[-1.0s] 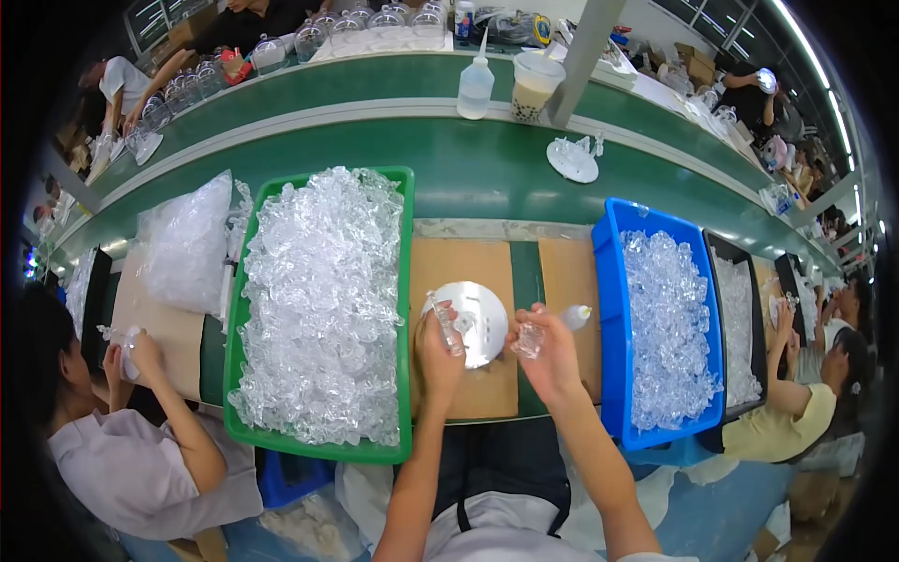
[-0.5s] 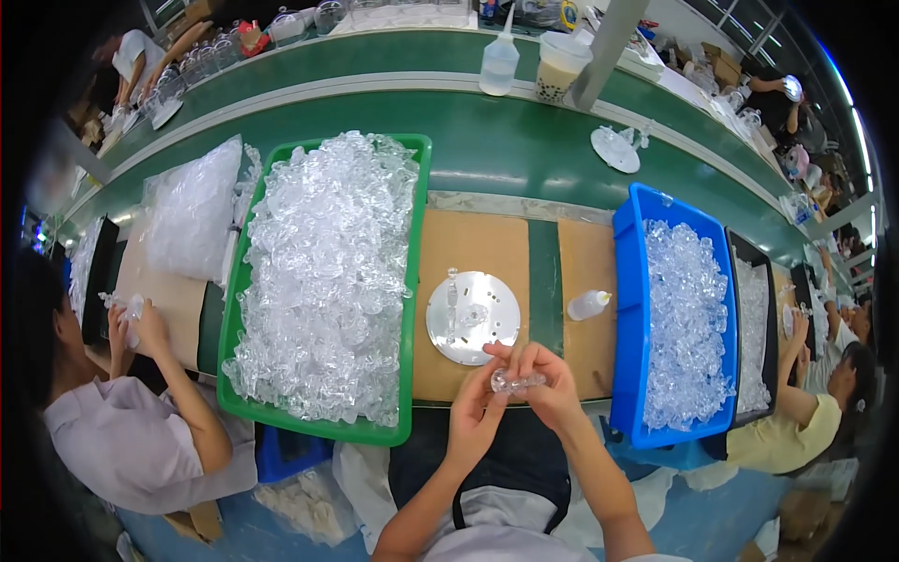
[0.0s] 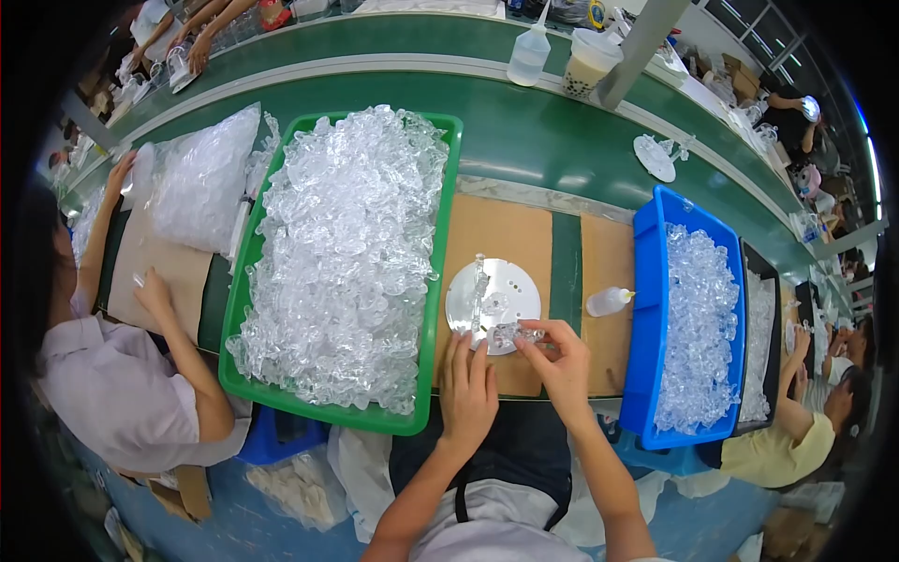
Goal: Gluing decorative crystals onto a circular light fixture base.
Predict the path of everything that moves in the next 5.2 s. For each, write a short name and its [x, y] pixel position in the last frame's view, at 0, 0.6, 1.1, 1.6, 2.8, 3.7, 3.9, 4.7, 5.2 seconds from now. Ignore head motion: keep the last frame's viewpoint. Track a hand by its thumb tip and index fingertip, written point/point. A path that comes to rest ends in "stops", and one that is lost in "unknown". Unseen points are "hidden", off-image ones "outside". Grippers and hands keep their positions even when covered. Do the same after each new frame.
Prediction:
small clear crystal ornament: [511, 336] [493, 327] [496, 325] [494, 329] [649, 343] [505, 289] stops
small glue bottle with yellow tip: [608, 302] [608, 302] [608, 302] [608, 302] [608, 302] [608, 302] [608, 302] [576, 311] [519, 340]
left hand: [491, 368]/[479, 345] [481, 371]/[478, 348] [483, 373]/[477, 349] [482, 377]/[479, 350] [551, 387]/[554, 353] [481, 323]/[479, 298] [483, 315]/[485, 291] [480, 303]/[484, 281] [479, 303]/[485, 279]
right hand: [517, 348]/[522, 327] [490, 338]/[496, 318] [497, 333]/[502, 313] [490, 339]/[498, 319] [642, 363]/[657, 328] [510, 291]/[523, 279] [509, 292]/[520, 281] [563, 330]/[584, 309] [511, 356]/[524, 337]

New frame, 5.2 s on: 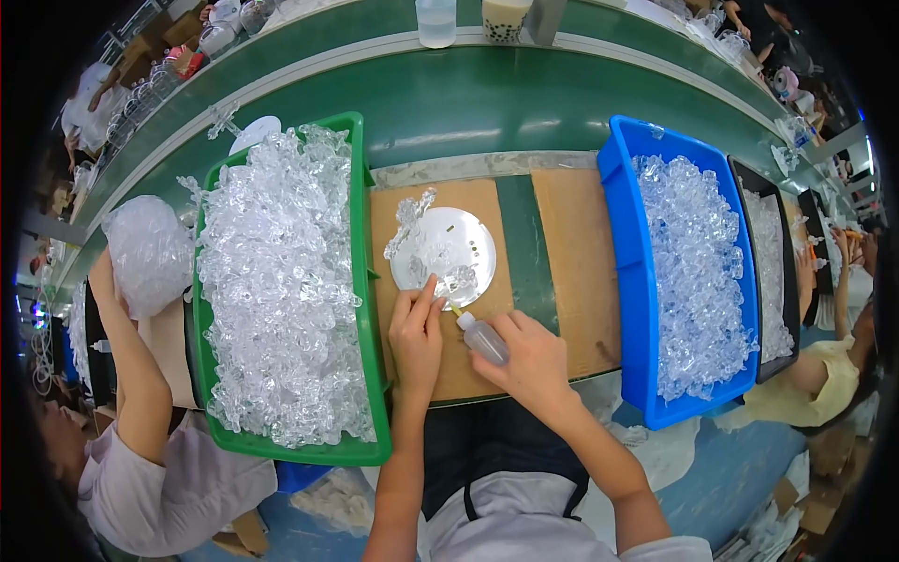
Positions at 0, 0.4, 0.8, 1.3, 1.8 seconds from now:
round silver fixture base: [444, 257] [444, 257] [444, 257] [444, 257] [480, 257]
tall clear crystal ornament: [409, 225] [409, 225] [409, 225] [409, 225] [455, 228]
small clear crystal ornament: [458, 282] [458, 282] [458, 282] [458, 282] [499, 277]
small glue bottle with yellow tip: [482, 337] [489, 335] [498, 332] [501, 328] [510, 346]
left hand: [437, 300]/[436, 274] [438, 301]/[434, 276] [439, 302]/[434, 276] [438, 302]/[434, 275] [461, 292]/[448, 263]
right hand: [483, 351]/[493, 328] [488, 346]/[499, 324] [494, 344]/[510, 323] [493, 340]/[511, 318] [500, 358]/[519, 335]

